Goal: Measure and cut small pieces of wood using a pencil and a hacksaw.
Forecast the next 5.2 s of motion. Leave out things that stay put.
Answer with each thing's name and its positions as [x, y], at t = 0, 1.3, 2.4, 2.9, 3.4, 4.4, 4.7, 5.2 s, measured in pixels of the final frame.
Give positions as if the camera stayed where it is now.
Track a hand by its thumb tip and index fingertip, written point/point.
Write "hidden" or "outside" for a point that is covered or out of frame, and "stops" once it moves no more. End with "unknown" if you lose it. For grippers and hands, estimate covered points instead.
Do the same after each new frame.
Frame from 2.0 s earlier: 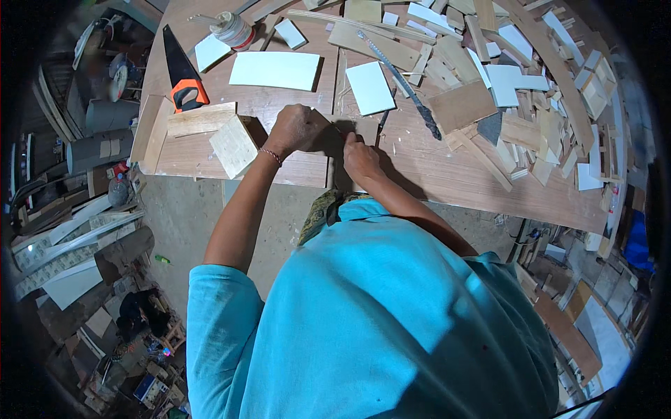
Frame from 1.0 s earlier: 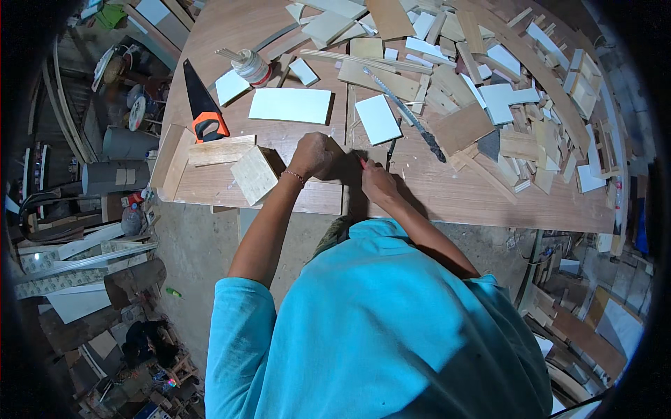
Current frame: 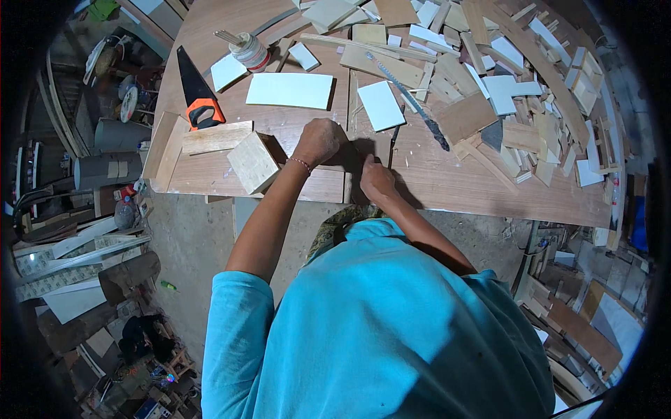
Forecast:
red utility knife: hidden [360, 118] [371, 139] [372, 147] [385, 154] [390, 162] stops
small brown plywood piece: [349, 153] [339, 156] [335, 153] [339, 153] [344, 160] [363, 182] stops
left hand: [332, 139]/[331, 138] [324, 143]/[318, 137] [315, 144]/[309, 143] [327, 148]/[308, 139] [341, 180]/[334, 155] [368, 177]/[365, 170] stops
right hand: [366, 166]/[371, 163] [348, 128]/[346, 116] [361, 134]/[363, 136] [374, 152]/[380, 148] [375, 152]/[376, 149] [393, 168]/[399, 165] stops

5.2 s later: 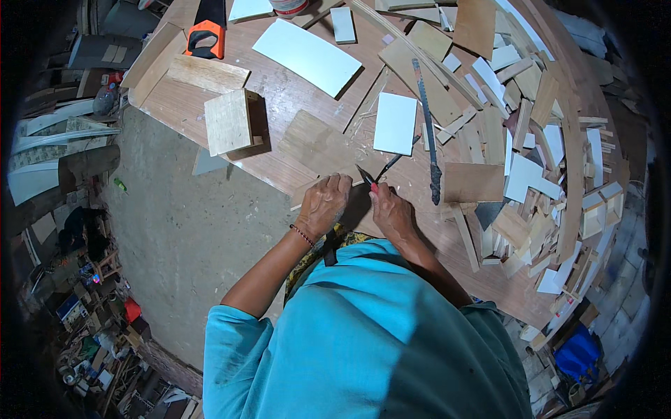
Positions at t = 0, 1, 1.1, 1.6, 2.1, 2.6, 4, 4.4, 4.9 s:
red utility knife: [373, 186] [371, 183] [371, 186] [366, 188] [362, 188] [364, 188] [367, 193] [370, 187] [368, 167]
small brown plywood piece: [335, 196] [340, 199] [339, 201] [339, 200] [341, 198] [343, 199] [327, 184] [323, 159] [325, 149]
left hand: [342, 192]/[344, 183] [339, 190]/[340, 185] [340, 192]/[341, 186] [339, 190]/[342, 182] [331, 188]/[337, 176] [333, 188]/[339, 177] [323, 199]/[301, 181] [304, 166]/[286, 156] [306, 151]/[306, 131]
right hand: [374, 194]/[381, 193] [372, 191]/[379, 193] [371, 194]/[380, 198] [364, 194]/[372, 197] [362, 198]/[369, 203] [363, 193]/[371, 197] [355, 189]/[358, 195] [363, 182]/[363, 184] [368, 177]/[374, 175]

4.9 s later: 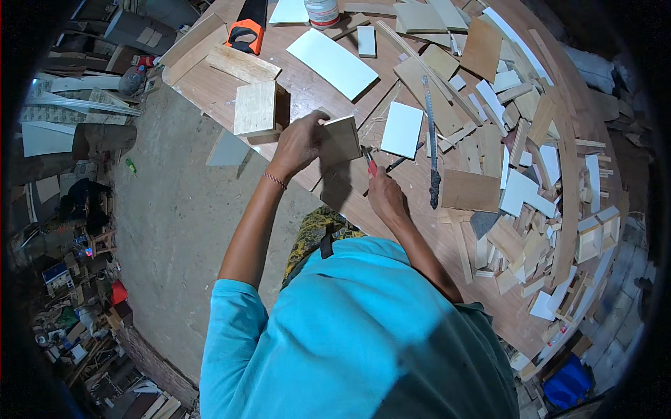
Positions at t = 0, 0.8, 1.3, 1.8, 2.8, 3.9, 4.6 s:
small brown plywood piece: [337, 141] [339, 153] [344, 164] [344, 161] [349, 167] [337, 139] [344, 155]
left hand: [319, 141]/[321, 124] [332, 148]/[336, 140] [333, 155]/[336, 145] [332, 155]/[336, 146] [334, 157]/[337, 150] [329, 130]/[325, 119] [337, 149]/[336, 137]

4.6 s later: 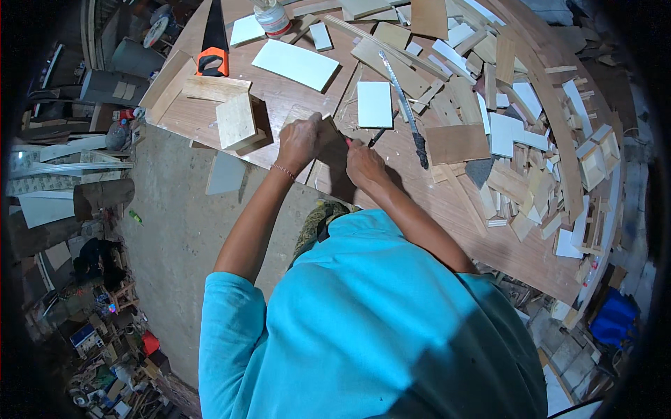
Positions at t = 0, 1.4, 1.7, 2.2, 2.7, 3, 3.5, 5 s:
red utility knife: [350, 144] hidden [348, 144] [347, 144] [353, 165] [349, 148] [344, 139] [355, 146]
small brown plywood piece: [326, 138] [331, 148] [332, 145] [329, 144] [330, 145] [334, 149] [315, 125] [313, 137]
left hand: [318, 135]/[314, 124] [318, 143]/[318, 137] [322, 139]/[318, 133] [316, 140]/[315, 133] [322, 138]/[318, 133] [322, 141]/[318, 134] [306, 123]/[302, 113] [307, 153]/[298, 150]

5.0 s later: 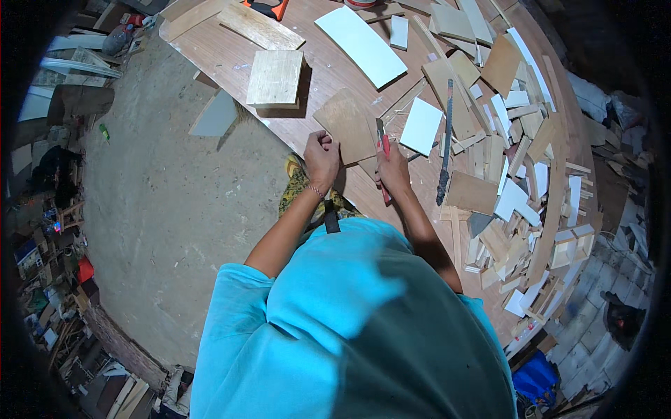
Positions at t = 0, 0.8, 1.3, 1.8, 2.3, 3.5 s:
red utility knife: [384, 155] [383, 161] [383, 137] [377, 128] [376, 126] [378, 139]
left hand: [335, 141]/[324, 133] [333, 145]/[329, 139] [349, 138]/[343, 119] [356, 129]/[357, 111] [356, 124]/[357, 110] [352, 122]/[358, 108]
right hand: [380, 150]/[383, 153] [381, 152]/[381, 156] [383, 143]/[389, 142] [378, 139]/[385, 138] [376, 135]/[380, 134] [379, 147]/[384, 150]

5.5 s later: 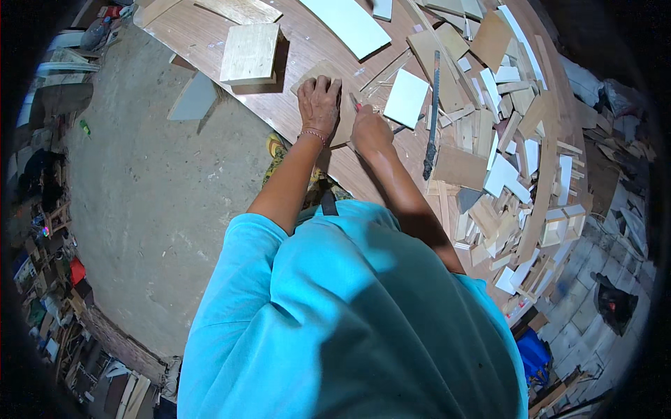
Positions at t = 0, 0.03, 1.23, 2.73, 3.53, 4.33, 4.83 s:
red utility knife: [359, 108] [359, 108] [385, 138] [402, 152] stops
small brown plywood piece: [328, 104] [328, 104] [332, 106] [290, 64] [276, 52] [270, 54] [270, 55]
hacksaw blade with black wrapped handle: [434, 114] [434, 114] [434, 114] [338, 51] [306, 26] [297, 23] [296, 25]
left hand: [333, 93]/[339, 81] [333, 93]/[338, 80] [330, 91]/[336, 78] [272, 55]/[268, 55] [290, 30]/[287, 16] [291, 32]/[285, 19] [292, 32]/[284, 21]
right hand: [360, 120]/[366, 117] [361, 120]/[366, 117] [381, 148]/[387, 149] [332, 80]/[333, 83] [300, 65]/[309, 62] [286, 73]/[304, 42] [285, 80]/[302, 44]

